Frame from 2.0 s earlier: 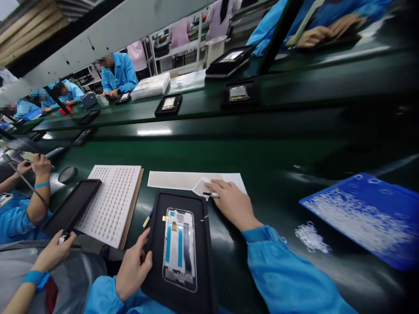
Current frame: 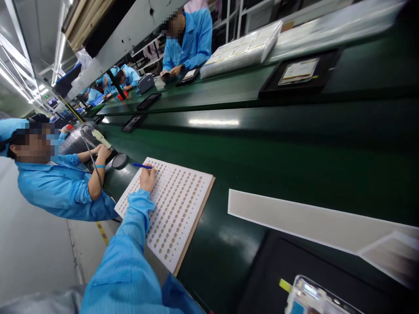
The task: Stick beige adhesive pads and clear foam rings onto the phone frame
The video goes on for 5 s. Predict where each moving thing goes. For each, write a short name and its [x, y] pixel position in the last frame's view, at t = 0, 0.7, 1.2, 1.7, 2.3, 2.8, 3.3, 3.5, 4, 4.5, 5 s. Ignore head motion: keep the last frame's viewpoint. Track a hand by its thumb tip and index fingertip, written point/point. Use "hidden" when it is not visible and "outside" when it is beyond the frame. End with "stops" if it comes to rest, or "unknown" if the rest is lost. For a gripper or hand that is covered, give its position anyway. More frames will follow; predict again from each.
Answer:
blue pen-shaped picker tool: [143, 167] [142, 165] [148, 166] hidden outside outside outside outside outside outside outside
left hand: [152, 168]/[151, 166] [152, 167]/[151, 165] [159, 162]/[153, 161] outside/[387, 280] [412, 313]/[407, 306] outside outside/[374, 271] outside/[361, 260] [418, 279]/[348, 245] outside/[361, 256] outside/[364, 257]

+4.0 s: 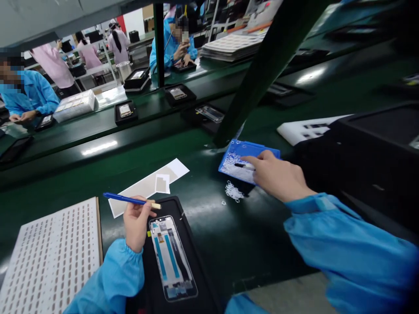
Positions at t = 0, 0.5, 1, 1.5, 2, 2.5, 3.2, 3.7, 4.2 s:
blue pen-shaped picker tool: [131, 200] [135, 201] [133, 201] [133, 201] [136, 200] [146, 213] [152, 217] [162, 225] [140, 218]
black tweezers with white wrap: [245, 167] [258, 166] [254, 164] [251, 166] [246, 170] [179, 219] stops
left hand: [150, 201]/[143, 200] [154, 202]/[147, 202] [154, 201]/[147, 202] [154, 202]/[148, 202] [154, 202]/[148, 202] [159, 216]/[157, 214] [164, 218]/[164, 217] [167, 220]/[168, 218] [145, 213]/[150, 216]
right hand: [256, 168]/[244, 163] [235, 170]/[235, 171] [254, 166]/[249, 163] unknown

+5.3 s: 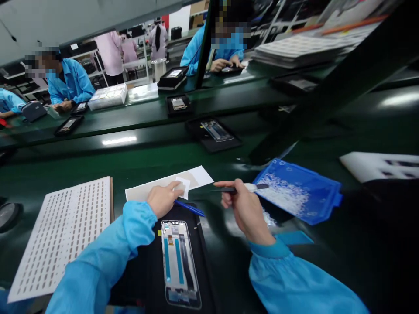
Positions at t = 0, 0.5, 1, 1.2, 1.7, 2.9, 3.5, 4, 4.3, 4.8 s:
blue pen-shaped picker tool: [188, 208] [188, 205] [190, 207] [190, 207] [190, 207] [183, 209] [184, 210] [188, 215] [188, 214] [156, 214]
black tweezers with white wrap: [237, 188] [200, 177] [199, 178] [200, 179] [201, 178] [206, 222] [206, 222] [206, 224] [204, 226] [229, 226]
left hand: [172, 198]/[182, 194] [174, 198]/[185, 192] [175, 199]/[186, 192] [174, 199]/[186, 192] [175, 199]/[186, 193] [175, 219]/[175, 222] [177, 221]/[175, 223] [178, 221]/[176, 221] [178, 222]/[176, 221] [158, 222]/[158, 217]
right hand: [232, 178]/[216, 187] [191, 175]/[194, 179] [187, 177]/[193, 180] [188, 177]/[193, 181] [188, 176]/[195, 180] [190, 216]/[194, 225] [190, 216]/[193, 225] [190, 218]/[193, 227] [188, 220]/[193, 228] [216, 216]/[209, 208]

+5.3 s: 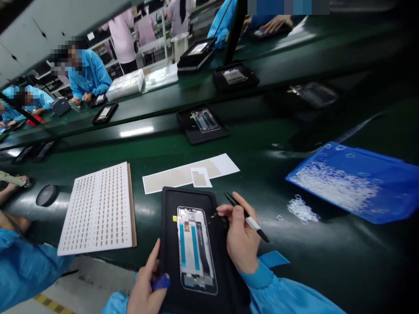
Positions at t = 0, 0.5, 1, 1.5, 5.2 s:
blue pen-shaped picker tool: [161, 283] [120, 152] [120, 144] [177, 132] [75, 188]
black tweezers with white wrap: [248, 219] [208, 185] [212, 188] [219, 188] [198, 211]
black tray with phone frame: [195, 249] [143, 144] [138, 130] [121, 135] [121, 135]
black tray with phone frame: [204, 122] [204, 122] [204, 122] [198, 112] [191, 248]
left hand: [165, 273]/[157, 241] [129, 154]/[124, 151] [123, 147]/[121, 146] [178, 134]/[169, 132] [87, 183]/[84, 186]
right hand: [241, 205]/[234, 192] [209, 189]/[199, 174] [208, 193]/[201, 176] [218, 193]/[207, 176] [189, 211]/[185, 206]

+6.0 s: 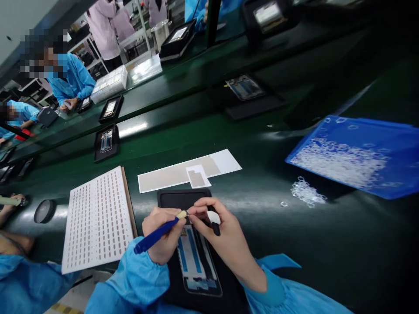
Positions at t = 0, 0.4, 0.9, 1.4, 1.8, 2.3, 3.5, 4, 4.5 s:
blue pen-shaped picker tool: [161, 232] [153, 211] [146, 207] [148, 207] [165, 203] [164, 203] [168, 206] [173, 209] [176, 212]
black tweezers with white wrap: [213, 219] [211, 217] [371, 162] [354, 164] [219, 205] [404, 178] [208, 209] stops
left hand: [181, 219]/[177, 219] [175, 210]/[167, 209] [168, 209]/[158, 206] [169, 208]/[161, 208] [179, 207]/[176, 206] [179, 208]/[176, 206] [182, 210]/[180, 208] [186, 210]/[184, 210] [188, 212]/[188, 210]
right hand: [190, 212]/[195, 207] [191, 211]/[197, 208] [321, 156]/[330, 153] [303, 162]/[315, 160] [211, 204]/[206, 202] [344, 163]/[342, 163] [212, 214]/[197, 209] stops

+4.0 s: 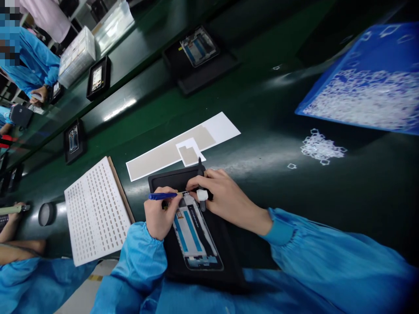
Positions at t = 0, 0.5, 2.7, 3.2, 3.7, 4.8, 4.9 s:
blue pen-shaped picker tool: [165, 195] [168, 198] [203, 217] [201, 227] [197, 189] [195, 169] [193, 170]
black tweezers with white wrap: [202, 188] [202, 188] hidden [204, 191] [227, 137] [212, 129] [222, 129]
left hand: [178, 195]/[176, 194] [181, 196]/[180, 194] [182, 208]/[187, 198] [178, 207]/[184, 196] [178, 178]/[182, 170] [181, 164]/[189, 155] [180, 163]/[188, 155]

